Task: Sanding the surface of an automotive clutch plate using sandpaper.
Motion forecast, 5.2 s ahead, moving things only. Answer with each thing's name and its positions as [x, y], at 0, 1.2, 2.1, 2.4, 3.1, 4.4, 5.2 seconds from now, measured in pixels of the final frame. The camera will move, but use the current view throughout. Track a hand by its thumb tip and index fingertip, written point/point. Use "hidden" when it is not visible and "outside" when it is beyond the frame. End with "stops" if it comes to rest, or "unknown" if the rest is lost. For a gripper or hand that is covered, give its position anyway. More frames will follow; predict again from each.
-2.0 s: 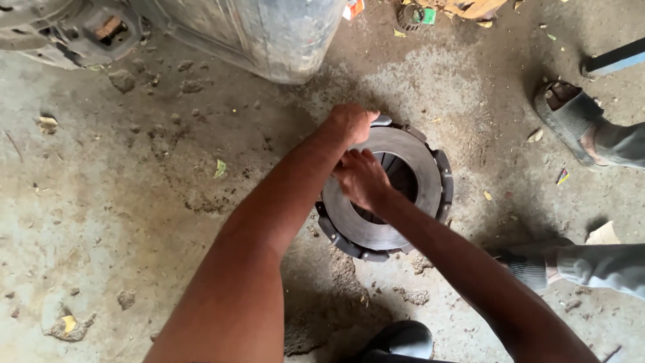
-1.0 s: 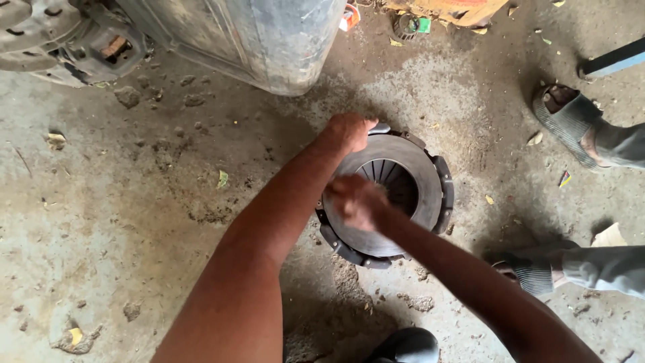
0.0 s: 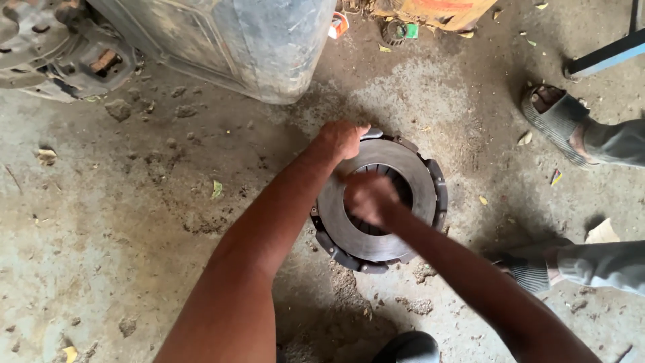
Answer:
small piece of red and tan sandpaper: [342, 179] [331, 183] [319, 173] [367, 153] [344, 171] [328, 188] [342, 170]
left hand: [348, 144]/[368, 125] [346, 143]/[364, 126] [335, 138]/[349, 125] [356, 137]/[363, 128] [347, 139]/[363, 124] [348, 140]/[365, 123] [349, 145]/[366, 126]
right hand: [344, 193]/[335, 182] [348, 199]/[337, 180] [360, 168]/[362, 162] [359, 165]/[361, 154] [345, 191]/[343, 171] [331, 206]/[328, 186] [349, 184]/[338, 171]

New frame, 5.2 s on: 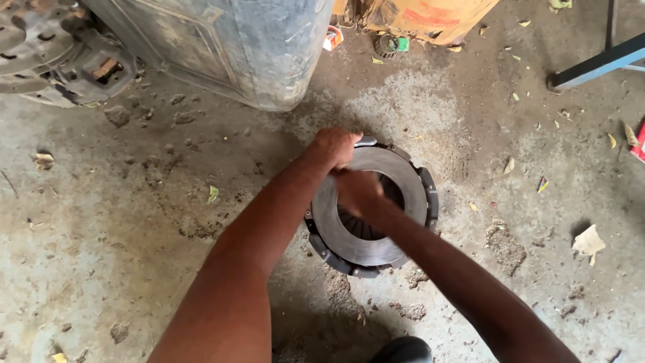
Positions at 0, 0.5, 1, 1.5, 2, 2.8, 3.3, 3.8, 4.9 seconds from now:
small piece of red and tan sandpaper: [339, 173] [341, 167] [346, 187] [356, 171] [371, 160] [380, 140] [389, 141] [401, 139] [391, 145]
left hand: [345, 150]/[361, 131] [347, 145]/[360, 131] [339, 140]/[354, 124] [334, 137]/[344, 128] [339, 148]/[345, 140] [367, 136]/[363, 135] [375, 137]/[376, 135] [382, 139]/[384, 137] [381, 145]/[382, 140]
right hand: [345, 188]/[335, 174] [346, 187]/[345, 181] [346, 193]/[339, 192] [368, 180]/[365, 183] [380, 167]/[385, 161] [400, 147]/[402, 135] [398, 155]/[410, 140] [414, 141]/[429, 129] [400, 150]/[408, 136]

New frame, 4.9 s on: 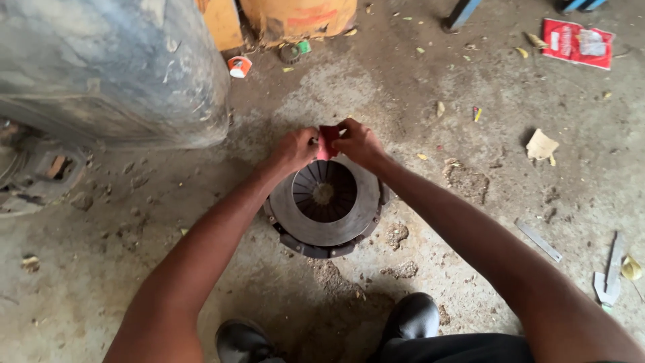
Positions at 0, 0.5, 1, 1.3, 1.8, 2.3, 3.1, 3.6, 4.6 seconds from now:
small piece of red and tan sandpaper: [326, 142] [330, 142] [292, 186] [309, 166] [321, 148] [312, 161] [331, 156] [306, 161] [330, 153]
left hand: [317, 145]/[318, 142] [304, 151]/[305, 144] [298, 150]/[302, 139] [296, 150]/[301, 135] [295, 153]/[297, 144] [301, 147]/[303, 142] [299, 149]/[304, 140] [301, 151]/[304, 141] [305, 153]/[305, 148]
right hand: [335, 144]/[338, 130] [337, 149]/[335, 150] [305, 198]/[293, 182] [315, 198]/[295, 173] [330, 184]/[320, 148] [312, 192]/[301, 163] [335, 171]/[337, 154] [304, 188]/[300, 174] [330, 181]/[327, 157]

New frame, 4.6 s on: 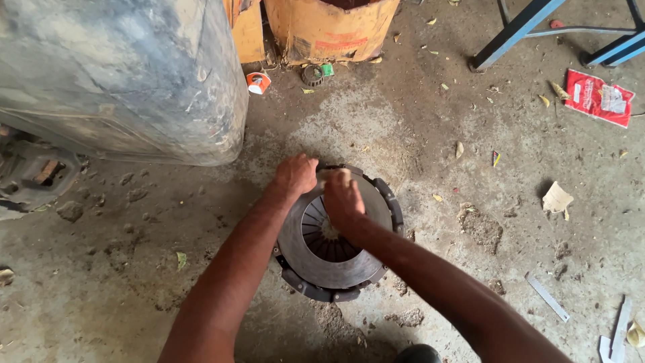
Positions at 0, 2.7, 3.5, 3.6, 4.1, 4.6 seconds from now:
left hand: [310, 173]/[310, 166] [270, 119]/[281, 104] [295, 126]/[295, 109] [296, 130]/[299, 115] [295, 141]/[300, 128] [289, 146]/[298, 135]
right hand: [335, 207]/[333, 180] [304, 141]/[311, 135] [319, 145]/[312, 134] [313, 146]/[308, 136] [313, 150]/[310, 136] [308, 155]/[306, 135]

